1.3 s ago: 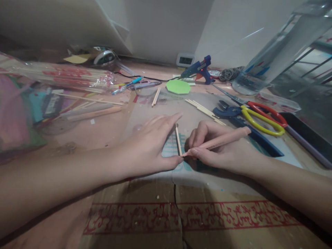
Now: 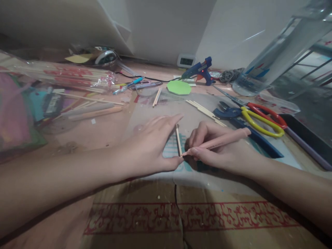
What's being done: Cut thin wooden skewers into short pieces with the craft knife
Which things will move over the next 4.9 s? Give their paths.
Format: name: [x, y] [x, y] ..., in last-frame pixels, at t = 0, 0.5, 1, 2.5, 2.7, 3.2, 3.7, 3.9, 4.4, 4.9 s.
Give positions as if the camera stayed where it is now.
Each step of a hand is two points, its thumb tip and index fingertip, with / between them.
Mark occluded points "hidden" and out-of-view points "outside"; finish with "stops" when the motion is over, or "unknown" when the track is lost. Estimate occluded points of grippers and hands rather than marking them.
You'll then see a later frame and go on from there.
pink pen-shaped craft knife: [218, 142] [217, 140] [218, 144] [219, 137] [217, 140] [217, 140] [227, 139] [228, 142] [225, 137] [217, 141]
short wooden skewer piece: [179, 141] [179, 141] [179, 141] [179, 141] [179, 141] [179, 141] [186, 137] [186, 138] [181, 145] [181, 146]
left hand: [179, 157]/[183, 118] [178, 157]/[183, 118] [179, 157]/[183, 118] [179, 158]/[183, 118] [178, 158]/[183, 118] [179, 158]/[183, 119] [183, 161]/[192, 109] [183, 163]/[192, 109] [179, 164]/[190, 119] [179, 163]/[188, 121]
right hand: [188, 150]/[198, 150] [186, 149]/[197, 149] [188, 155]/[200, 151] [189, 146]/[200, 146] [188, 150]/[199, 148] [188, 148]/[199, 148] [196, 146]/[208, 145] [194, 154]/[206, 150] [196, 133]/[194, 142] [189, 148]/[198, 152]

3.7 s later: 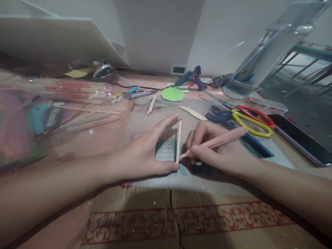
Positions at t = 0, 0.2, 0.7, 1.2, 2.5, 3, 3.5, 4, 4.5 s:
pink pen-shaped craft knife: [214, 142] [215, 145] [212, 140] [206, 144] [205, 139] [206, 139] [206, 135] stops
short wooden skewer piece: [178, 142] [179, 143] [176, 150] stops
left hand: [177, 166]/[182, 115] [177, 168]/[183, 115] [174, 169]/[182, 125] [174, 168]/[181, 126] stops
right hand: [187, 150]/[198, 148] [185, 158]/[196, 153] [186, 139]/[185, 147] [181, 153]/[190, 156] [183, 145]/[189, 151] [182, 145]/[189, 150] [182, 139]/[189, 144] stops

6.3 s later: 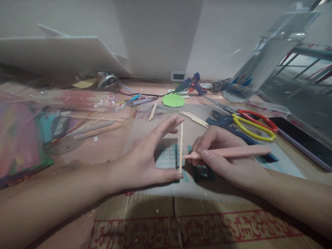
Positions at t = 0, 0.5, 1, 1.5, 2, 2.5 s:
pink pen-shaped craft knife: [227, 152] [225, 144] [311, 115] [318, 142] hidden hidden
short wooden skewer piece: [181, 148] [182, 149] [180, 155] stops
smartphone in a purple case: [301, 142] [301, 142] [298, 135] [295, 130] [307, 126] hidden
left hand: [181, 175]/[181, 116] [182, 177]/[182, 119] [176, 175]/[182, 132] [176, 176]/[182, 133] [180, 180]/[185, 133] [175, 173]/[181, 135]
right hand: [195, 153]/[204, 157] [195, 142]/[202, 149] [261, 112]/[261, 111] [289, 140]/[309, 137] [301, 131]/[315, 128] unknown

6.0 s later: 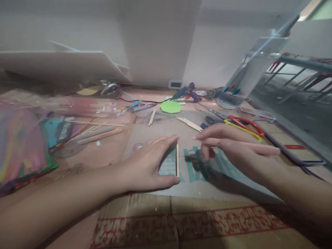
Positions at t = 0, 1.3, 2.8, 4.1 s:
pink pen-shaped craft knife: [238, 146] [200, 149] [203, 149] [203, 146]
left hand: [178, 179]/[180, 138] [181, 186]/[188, 135] [176, 176]/[180, 134] [176, 176]/[180, 134]
right hand: [201, 140]/[194, 139] [176, 153]/[186, 150] [179, 151]/[188, 155] [179, 143]/[187, 149]

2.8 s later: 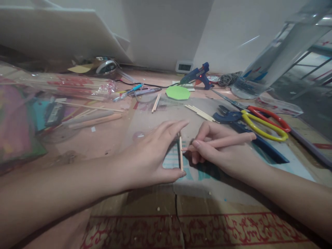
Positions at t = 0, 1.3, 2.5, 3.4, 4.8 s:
pink pen-shaped craft knife: [220, 142] [220, 139] [222, 134] [233, 148] [226, 144]
short wooden skewer piece: [181, 151] [181, 153] [190, 164] [186, 154] [184, 157]
left hand: [181, 170]/[190, 123] [182, 171]/[189, 123] [190, 193]/[204, 129] [189, 187]/[188, 124] [187, 189]/[191, 127]
right hand: [188, 143]/[199, 148] [189, 134]/[198, 141] [189, 139]/[200, 135] [196, 147]/[211, 149] [193, 141]/[207, 146]

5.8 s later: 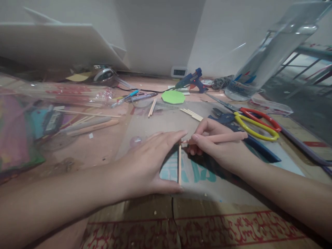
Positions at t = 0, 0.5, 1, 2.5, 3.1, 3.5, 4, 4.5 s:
pink pen-shaped craft knife: [216, 138] [216, 144] [215, 145] [216, 137] [224, 137] [188, 109] [162, 105] [170, 104]
short wooden skewer piece: [154, 108] [154, 108] [154, 108] [154, 108] [154, 108] [154, 108] [152, 108] [157, 96]
right hand: [189, 135]/[199, 141] [185, 140]/[197, 144] [185, 141]/[197, 145] [190, 134]/[201, 142] [197, 129]/[200, 136] [171, 121]/[179, 108] [150, 117]/[157, 100] [155, 116]/[161, 99]

